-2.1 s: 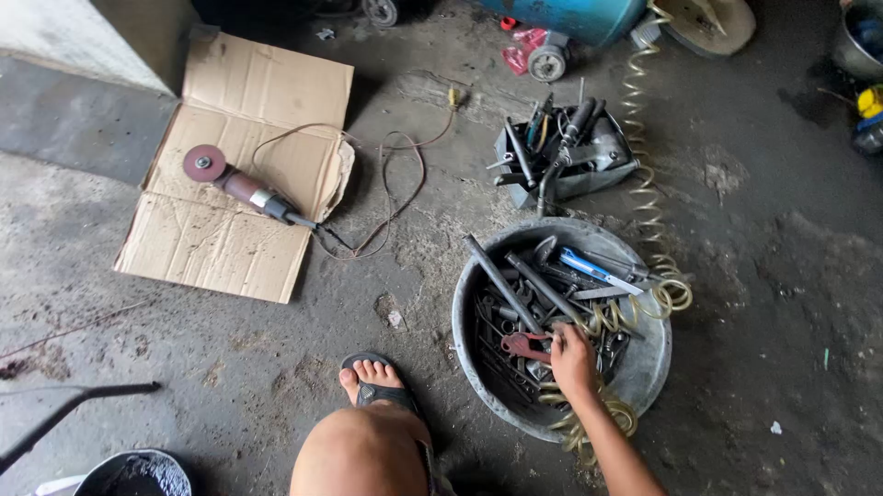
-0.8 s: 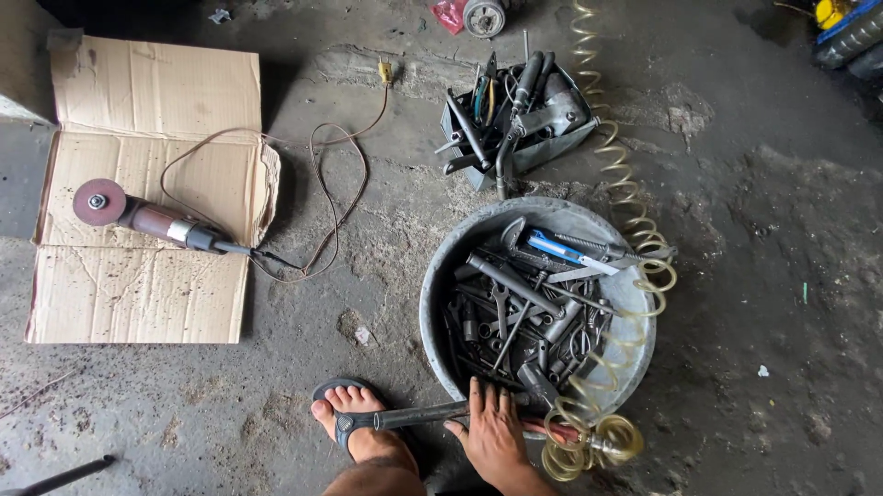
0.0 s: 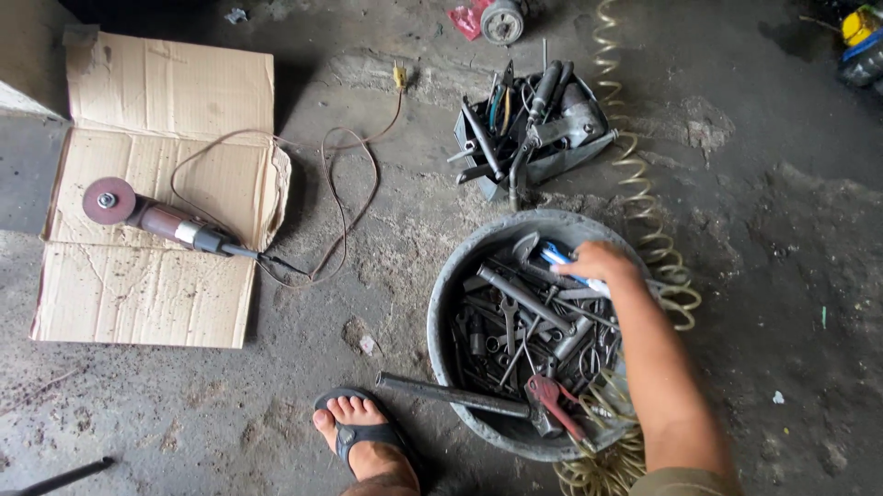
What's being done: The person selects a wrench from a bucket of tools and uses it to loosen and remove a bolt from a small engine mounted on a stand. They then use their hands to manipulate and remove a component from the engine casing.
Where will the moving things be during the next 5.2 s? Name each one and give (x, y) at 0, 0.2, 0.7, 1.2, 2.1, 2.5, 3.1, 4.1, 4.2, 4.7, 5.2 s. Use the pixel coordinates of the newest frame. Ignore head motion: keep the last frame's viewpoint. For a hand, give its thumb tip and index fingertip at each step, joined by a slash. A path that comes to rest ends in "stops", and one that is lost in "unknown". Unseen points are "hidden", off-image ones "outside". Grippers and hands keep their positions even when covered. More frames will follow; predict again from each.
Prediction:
blue utility knife: (568, 266) (557, 265) hidden hidden (551, 344) (551, 344) (556, 338) (329, 412) (354, 404) (423, 397) (487, 390)
gray tray full of tools: (533, 131) (533, 131) (533, 131) (551, 117) (416, 231) (393, 290) (380, 312) stops
silver pneumatic impact wrench: (571, 123) (571, 123) (571, 123) (571, 123) (571, 123) (571, 123) (571, 123) (571, 123) (571, 123) (571, 123) (450, 253)
gray cylindrical impact driver: (545, 91) (545, 91) (545, 91) (545, 91) (545, 91) (545, 91) (545, 91) (545, 91) (545, 91) (545, 91) (404, 248)
left hand: (364, 396)/(362, 401) (353, 394)/(364, 392) (328, 401)/(343, 383) (336, 407)/(350, 399) (323, 419)/(338, 387) (351, 424)/(342, 423) outside (327, 357)/(346, 366) (353, 363)/(364, 369) (308, 394)/(318, 380) (323, 423)/(322, 410)
right hand: (556, 273)/(580, 264) (562, 289)/(570, 275) (506, 286)/(522, 266) (472, 131)/(507, 144) (358, 305)/(388, 286) (362, 388)/(387, 352) (553, 358)/(562, 355) (359, 414)/(368, 398) (381, 411)/(380, 388) (423, 324)/(396, 290) (404, 293)/(389, 288)

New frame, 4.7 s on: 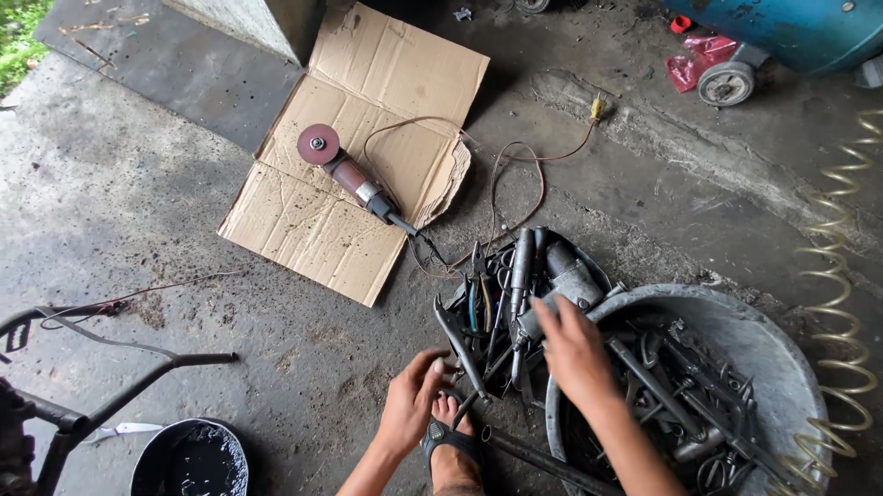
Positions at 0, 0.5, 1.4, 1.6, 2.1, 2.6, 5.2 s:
blue utility knife: (557, 414) (620, 436) (620, 436) (620, 436) (620, 436) (620, 436) hidden
silver pneumatic impact wrench: (566, 289) (575, 280) (561, 302) (558, 336) (367, 356) (353, 353) (413, 233)
gray cylindrical impact driver: (521, 262) (535, 260) (558, 262) (558, 292) (357, 333) (373, 331) hidden
left hand: (438, 363)/(446, 354) (435, 393)/(433, 381) (429, 413)/(432, 402) (411, 415)/(414, 406) (347, 396)/(351, 379) (352, 367)/(366, 350) (148, 376)/(138, 365)
right hand: (551, 342)/(537, 300) (536, 305)/(525, 295) (577, 276)/(598, 273) (578, 309)/(596, 325) (369, 357)/(372, 365) (353, 391)/(353, 373) unknown

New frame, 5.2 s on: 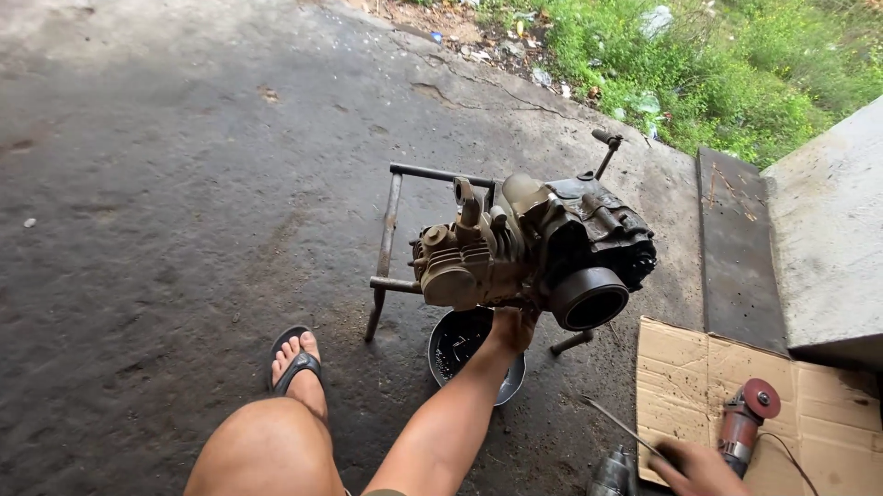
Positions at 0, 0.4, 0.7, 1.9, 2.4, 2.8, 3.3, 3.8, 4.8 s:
steel combination wrench: hidden (578, 341) (576, 327) (580, 351) (544, 351) (548, 329) (610, 332) (579, 339) (550, 339)
left hand: (522, 292)/(527, 282) (540, 293)/(547, 278) (534, 298)/(536, 289) (541, 285)/(548, 273) (527, 295)/(541, 293) (524, 297)/(530, 302) (537, 293)/(544, 286) (535, 291)/(542, 287) (548, 297)/(558, 291)

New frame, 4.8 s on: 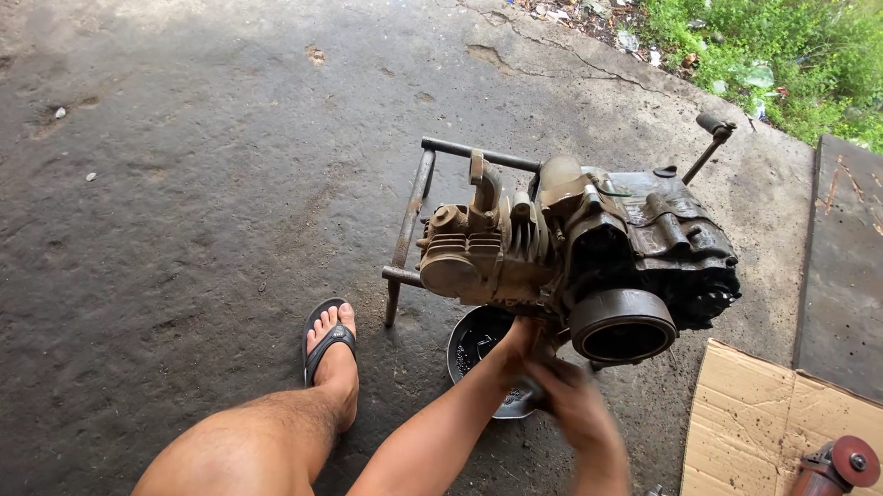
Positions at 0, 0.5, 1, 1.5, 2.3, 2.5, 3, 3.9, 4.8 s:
steel combination wrench: (541, 358) (623, 364) (544, 351) (525, 338) (544, 350) (623, 355) (540, 364) (587, 431) (587, 431)
round metal oil drain pan: (497, 362) (497, 362) (497, 362) (497, 362) (497, 362) (497, 362) (497, 362) (481, 356) (522, 331)
left hand: (551, 306)/(563, 301) (538, 301)/(547, 293) (532, 291)/(544, 290) (529, 296)/(539, 306) (530, 286)/(543, 284) (534, 286)/(543, 279) (511, 278)/(546, 279) (526, 268)/(558, 267) (534, 284)/(551, 276)
right hand: (543, 364)/(536, 360) (622, 365)/(609, 368) (546, 363)/(533, 370) (514, 348)/(506, 346) (540, 364)/(531, 371) (618, 363)/(604, 366) (534, 377)/(525, 378) (507, 397)/(503, 403) (508, 379)/(496, 381)

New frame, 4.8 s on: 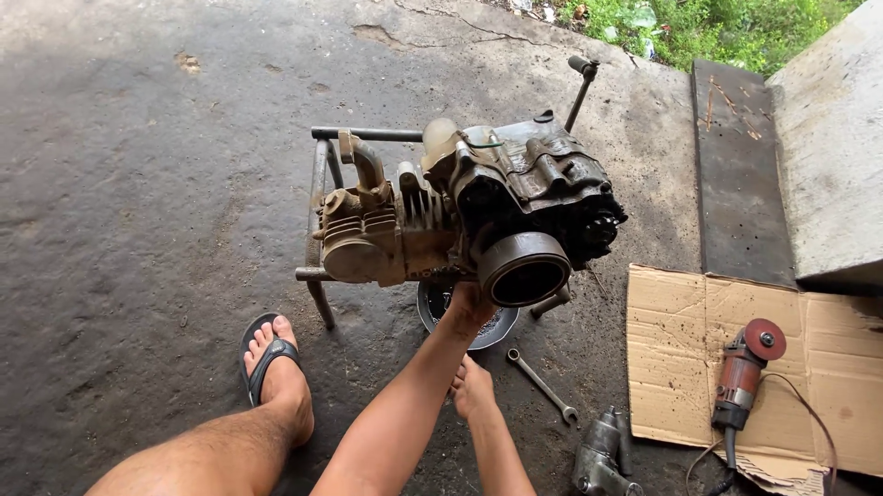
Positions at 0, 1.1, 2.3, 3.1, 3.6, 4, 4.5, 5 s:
right hand: (464, 352)/(454, 355) (551, 412)/(556, 404) (558, 438)/(558, 424) (550, 434)/(549, 418) (551, 432)/(551, 418) (551, 432)/(553, 419) (552, 432)/(553, 417) (550, 422)/(552, 414)

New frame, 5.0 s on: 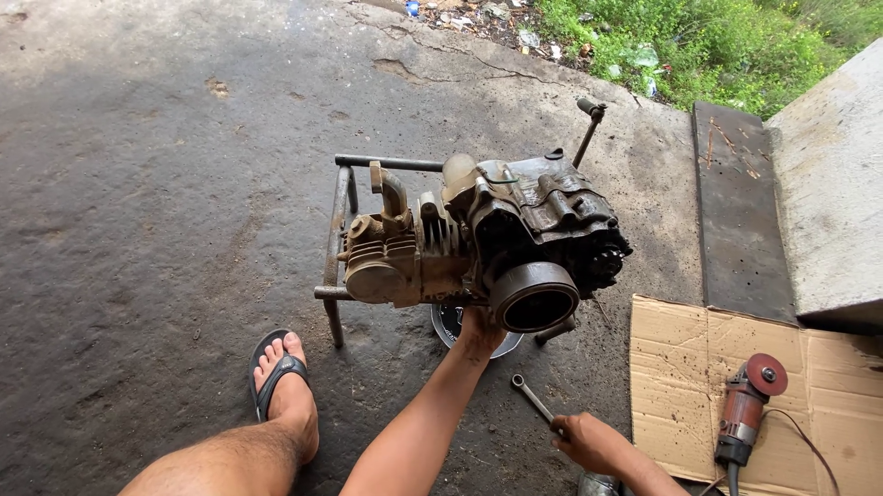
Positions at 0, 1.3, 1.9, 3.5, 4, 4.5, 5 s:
small drain bolt: hidden (458, 322) (455, 328) hidden hidden hidden (510, 418)
left hand: (472, 278)/(497, 268) (466, 320)/(462, 323) (460, 329)/(455, 327) unknown
right hand: (553, 439)/(555, 432) (566, 315)/(583, 293) (569, 313)/(587, 291) (603, 435)/(606, 417) stops

